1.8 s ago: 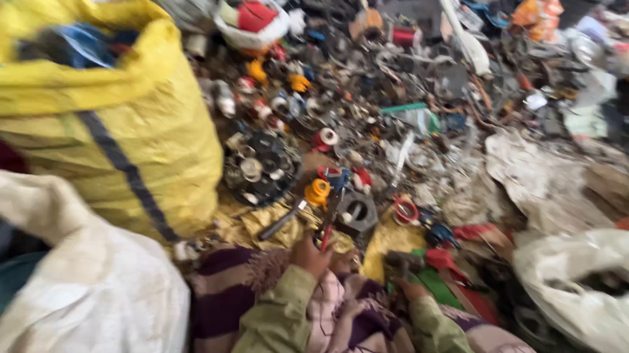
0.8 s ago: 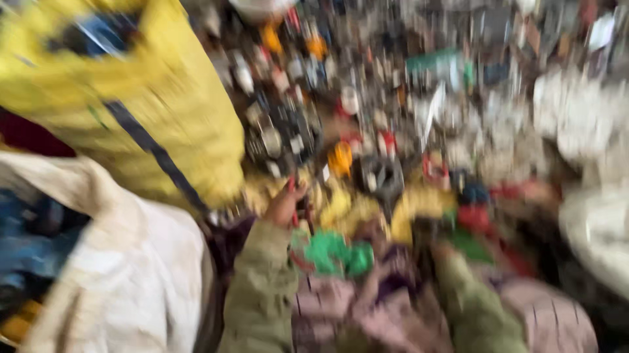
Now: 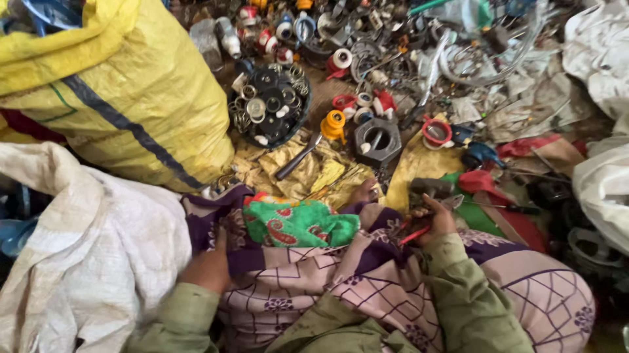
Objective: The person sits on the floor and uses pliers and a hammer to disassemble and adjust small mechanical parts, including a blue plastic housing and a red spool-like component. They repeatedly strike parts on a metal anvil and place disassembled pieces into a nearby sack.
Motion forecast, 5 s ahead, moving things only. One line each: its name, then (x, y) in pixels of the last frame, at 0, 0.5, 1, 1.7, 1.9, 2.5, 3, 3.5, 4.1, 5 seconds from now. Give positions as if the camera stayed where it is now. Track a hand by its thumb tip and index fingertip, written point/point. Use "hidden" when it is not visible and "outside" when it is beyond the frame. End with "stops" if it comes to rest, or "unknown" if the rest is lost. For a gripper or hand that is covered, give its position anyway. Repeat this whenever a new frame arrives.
red-handled pliers: (417, 229) (439, 232) (436, 250) (432, 224) (391, 218) (354, 212) stops
hammer: (427, 194) (435, 212) (437, 221) (422, 200) (415, 188) (412, 192) stops
small white plastic piece: (365, 148) (365, 148) (365, 148) (365, 148) (365, 148) (365, 148) (367, 164) (368, 229) hidden hidden
left hand: (224, 274)/(219, 226) (319, 138)/(318, 122) (381, 172)/(388, 172) (350, 188)/(342, 181) (297, 137)/(302, 141) (320, 140)/(325, 144) (322, 140)/(325, 146) (316, 152)/(318, 157) stops
right hand: (424, 194)/(428, 204) (454, 182)/(450, 191) (444, 191)/(441, 197) (429, 203)/(428, 205) (404, 222)/(405, 207) (385, 182)/(392, 180) (381, 170)/(376, 167) (390, 226)/(388, 219) (485, 225)/(473, 224) (401, 169)/(406, 169)

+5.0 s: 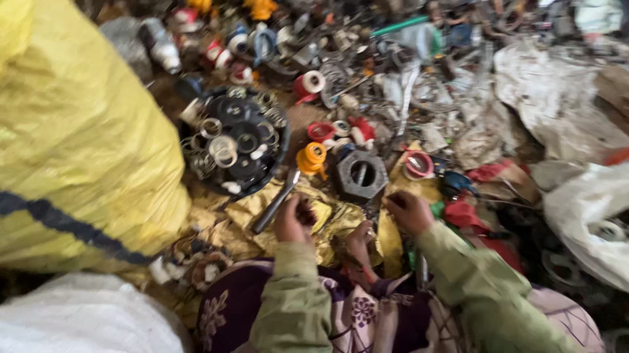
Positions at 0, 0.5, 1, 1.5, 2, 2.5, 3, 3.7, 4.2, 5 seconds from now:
red and white spool-like part: (362, 131) (362, 131) (362, 131) (362, 131) (362, 131) (362, 133) (386, 192) (346, 230) (334, 225) (355, 239)
left hand: (293, 197)/(299, 200) (312, 197)/(319, 199) (307, 196)/(316, 200) (308, 198)/(317, 201) (311, 198)/(319, 202) (313, 199)/(321, 203) (332, 193)/(346, 200) (321, 213)/(350, 203) (302, 214)/(336, 198) (339, 203)/(364, 214)
right hand: (385, 203)/(388, 202) (334, 148)/(331, 128) (331, 162)/(335, 142) (325, 149)/(341, 134) (351, 147)/(356, 143) (360, 136)/(372, 133) (413, 190)/(408, 190) (371, 240)/(375, 218) (367, 242)/(368, 234) (373, 239)/(379, 234)

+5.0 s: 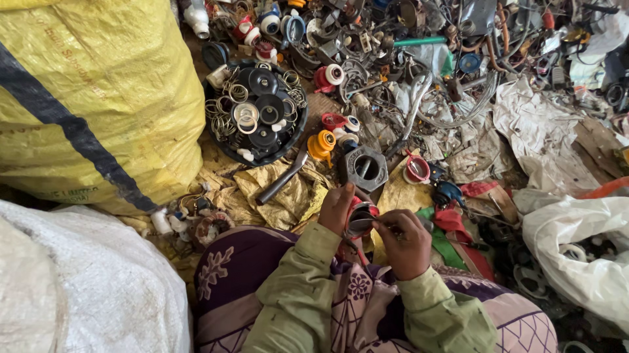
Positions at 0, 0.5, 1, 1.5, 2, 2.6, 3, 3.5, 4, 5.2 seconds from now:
red and white spool-like part: (361, 218) (358, 219) (365, 224) (371, 227) (369, 229) (364, 227) (365, 238) (363, 244) (363, 246) (364, 251)
left hand: (350, 184)/(367, 201) (336, 211)/(364, 209) (366, 226)/(370, 212) (372, 223)/(376, 217) (373, 196)/(370, 220) (372, 193)/(369, 194) (372, 196)/(372, 224) (379, 206)/(374, 211) (379, 211)/(368, 210) (367, 207)/(362, 219)
right hand: (375, 223)/(381, 219) (376, 238)/(378, 232) (380, 239)/(384, 234) (398, 245)/(398, 238) (384, 242)/(392, 231) (381, 243)/(377, 230) (386, 251)/(378, 227) (374, 259)/(369, 231) (378, 262)/(370, 233) (373, 272)/(376, 233)

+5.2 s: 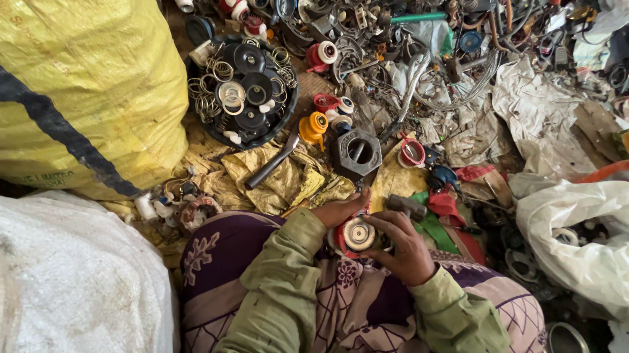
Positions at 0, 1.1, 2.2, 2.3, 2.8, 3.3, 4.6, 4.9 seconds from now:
red and white spool-like part: (354, 236) (341, 124) (301, 74) stops
red ring-shaped housing: (412, 153) (412, 153) (412, 153) (412, 153) (412, 153) (412, 153) (412, 153) (402, 162)
left hand: (360, 191)/(355, 204) (307, 157)/(323, 160) (324, 164)/(343, 177) (325, 164)/(343, 177) (327, 166)/(344, 179) (327, 160)/(344, 176) (295, 167)/(309, 182) (299, 168)/(312, 183)
right hand: (363, 257)/(366, 218) (341, 126)/(350, 114) (343, 84)/(346, 84) (341, 80)/(345, 84) (325, 46)/(313, 47) (309, 39)/(298, 50) (405, 181)/(420, 171) (385, 192)/(407, 168)

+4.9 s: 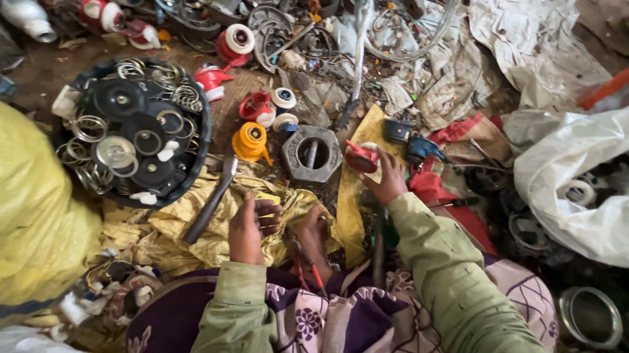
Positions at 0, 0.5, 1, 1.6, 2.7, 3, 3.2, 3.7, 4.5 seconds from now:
red-handled pliers: (309, 269) (309, 269) (309, 269) (309, 269) (309, 269) (309, 269) (309, 269) (308, 263) (278, 269)
blue plastic housing: (423, 149) (423, 149) (423, 149) (423, 149) (459, 134) (434, 165) (434, 213) (431, 269) (428, 226)
red ring-shaped housing: (362, 158) (355, 167) (354, 168) (389, 147) stops
left hand: (245, 196)/(269, 204) (248, 197)/(271, 205) (243, 198)/(269, 206) (245, 199)/(270, 207) (251, 194)/(268, 203) (261, 193)/(268, 205) (304, 220)/(290, 236) (320, 252)/(301, 250) (259, 241)/(257, 227)
right hand: (363, 178)/(381, 145) (364, 175)/(370, 153) (356, 180)/(362, 157) (431, 151)/(454, 126) (453, 130)/(476, 118) (461, 176)/(435, 168) (443, 226)/(419, 186) (405, 285)/(425, 232) (428, 232)/(422, 200)

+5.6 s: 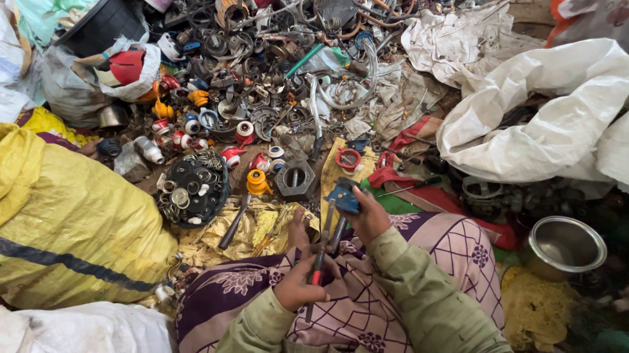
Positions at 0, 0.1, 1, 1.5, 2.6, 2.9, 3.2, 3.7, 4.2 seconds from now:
red-handled pliers: (318, 263) (322, 261) (325, 248) (306, 249) (282, 216) (284, 212) (281, 210) stops
hammer: (338, 233) (338, 233) (338, 233) (338, 233) (362, 205) (363, 197) (348, 142) (331, 137) (352, 129)
blue plastic housing: (345, 196) (343, 197) (341, 204) (320, 207) (288, 194) stops
left hand: (327, 298)/(334, 274) (328, 301)/(335, 277) (327, 264)/(297, 233) (315, 264)/(302, 263) (286, 229)/(284, 229) (288, 227)/(286, 227) (288, 225)/(286, 224) stops
right hand: (359, 190)/(351, 185) (357, 191)/(348, 189) (361, 197)/(347, 193) (344, 213)/(339, 207) (353, 199)/(353, 205) (359, 214)/(362, 215) (343, 187)/(348, 169) (315, 166)/(324, 168) (357, 151)/(359, 167)

